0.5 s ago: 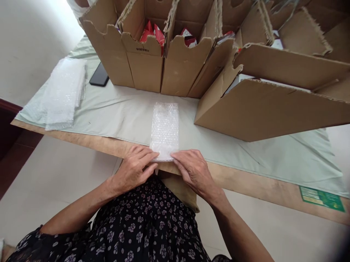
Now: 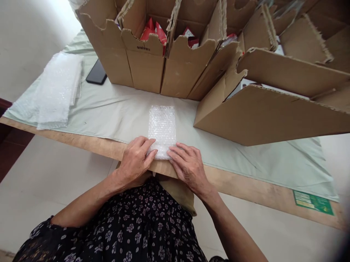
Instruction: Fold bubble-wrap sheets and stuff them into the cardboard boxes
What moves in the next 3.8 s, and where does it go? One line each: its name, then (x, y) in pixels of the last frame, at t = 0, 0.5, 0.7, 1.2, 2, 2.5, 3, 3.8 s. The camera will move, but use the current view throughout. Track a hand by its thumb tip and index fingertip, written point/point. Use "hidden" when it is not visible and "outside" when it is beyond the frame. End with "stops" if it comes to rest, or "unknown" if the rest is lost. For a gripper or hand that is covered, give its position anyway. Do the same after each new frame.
bubble-wrap sheet: (162, 133) (164, 134) (164, 138) (167, 132) (206, 163) outside hidden hidden
cardboard box with white carton: (268, 106) (268, 106) (268, 106) (268, 106) (268, 106) (298, 116) (294, 109) (316, 103)
left hand: (154, 150)/(157, 143) (155, 143)/(157, 138) (156, 154)/(160, 147) (152, 139)/(152, 133) (197, 160)/(195, 136) (252, 105)/(261, 104) (253, 102)/(262, 102) (235, 106)/(266, 81)
right hand: (172, 160)/(167, 155) (171, 154)/(168, 147) (174, 155)/(169, 150) (175, 144)/(171, 137) (217, 174)/(209, 165) outside unknown

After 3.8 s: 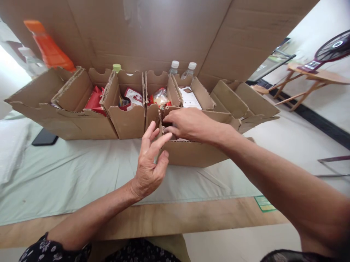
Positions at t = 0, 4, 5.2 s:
cardboard box with white carton: (202, 146) (256, 154) (227, 115)
cardboard box with white carton: (191, 93) (191, 93) (191, 111)
left hand: (164, 151)/(170, 135) (232, 216)/(247, 184) (145, 185)/(149, 176)

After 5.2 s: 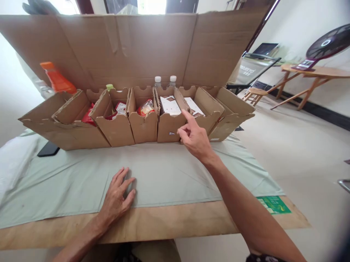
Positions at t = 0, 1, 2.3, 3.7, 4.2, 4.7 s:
bubble-wrap sheet: hidden hidden hidden (34, 198) (136, 190) (126, 195)
cardboard box with white carton: (171, 116) (209, 198) (145, 136) (134, 140) stops
left hand: (131, 187)/(135, 179) (153, 196)/(149, 164) (94, 181)/(89, 163) (77, 190)/(83, 193) (94, 202)/(100, 195) (108, 205)/(115, 200)
right hand: (181, 131)/(180, 113) (239, 257)/(255, 224) (158, 163)/(165, 157) (161, 187)/(158, 173) (165, 185)/(168, 171) (140, 203)/(138, 193)

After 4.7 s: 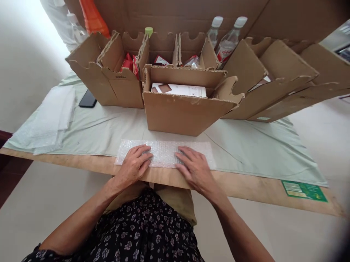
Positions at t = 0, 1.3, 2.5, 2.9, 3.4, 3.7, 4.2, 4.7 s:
bubble-wrap sheet: (164, 154) (147, 155) (136, 143) (139, 148) (140, 151) (140, 149) (138, 160) (153, 167)
left hand: (149, 158)/(154, 156) (123, 120)/(124, 105) (134, 171)/(132, 159) (131, 163)/(134, 156) (129, 167)/(132, 161) (129, 156)/(129, 148) (134, 166)/(133, 151) (149, 175)/(152, 158)
right hand: (178, 163)/(174, 155) (162, 182)/(162, 163) (151, 162)/(141, 162) (148, 159)/(144, 154) (144, 164)/(139, 162) (142, 164)/(139, 158) (143, 166)/(141, 164) (155, 164)/(158, 161)

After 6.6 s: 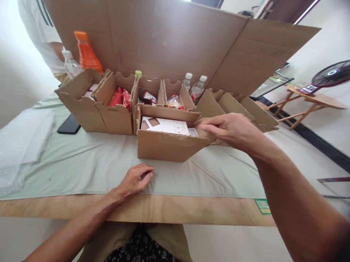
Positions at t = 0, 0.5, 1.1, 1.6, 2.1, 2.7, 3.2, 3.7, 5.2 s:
bubble-wrap sheet: (193, 132) (193, 132) (208, 171) (233, 177) (221, 173) (217, 168) (208, 163) (206, 161) hidden
cardboard box with white carton: (170, 136) (174, 142) (179, 165) (216, 162) (217, 151) (215, 147) (209, 146) (208, 145) (197, 100)
left hand: (150, 173)/(154, 173) (156, 168)/(146, 144) (149, 201)/(137, 175) (185, 155)/(176, 135) (200, 176)/(194, 153) (200, 182)/(194, 152) (196, 177)/(192, 149) (194, 176)/(191, 149) (187, 177)/(190, 160)
right hand: (205, 127)/(207, 133) (191, 162)/(194, 153) (200, 197)/(206, 182) (220, 213)/(238, 198) (214, 183)/(216, 178) (209, 178)/(213, 175) (207, 175)/(212, 172) (205, 175)/(210, 174) (202, 145)/(200, 138)

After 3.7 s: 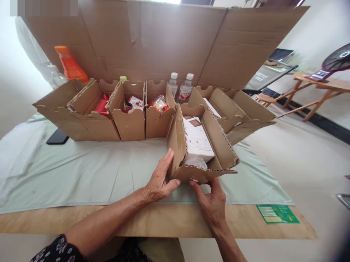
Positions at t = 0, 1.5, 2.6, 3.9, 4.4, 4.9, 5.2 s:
bubble-wrap sheet: hidden hidden hidden outside (34, 182) (144, 187) (148, 184)
cardboard box with white carton: (198, 146) (186, 99) stops
cardboard box with clear snack bag: (159, 111) (159, 111) (198, 183) (158, 138) stops
left hand: (179, 180)/(174, 150) (175, 182)/(178, 163) (142, 185)/(136, 157) outside (47, 180)/(60, 178) (96, 175)/(96, 161) (101, 174)/(103, 159)
right hand: (192, 179)/(198, 177) (189, 146)/(186, 138) (256, 250)/(279, 216) unknown

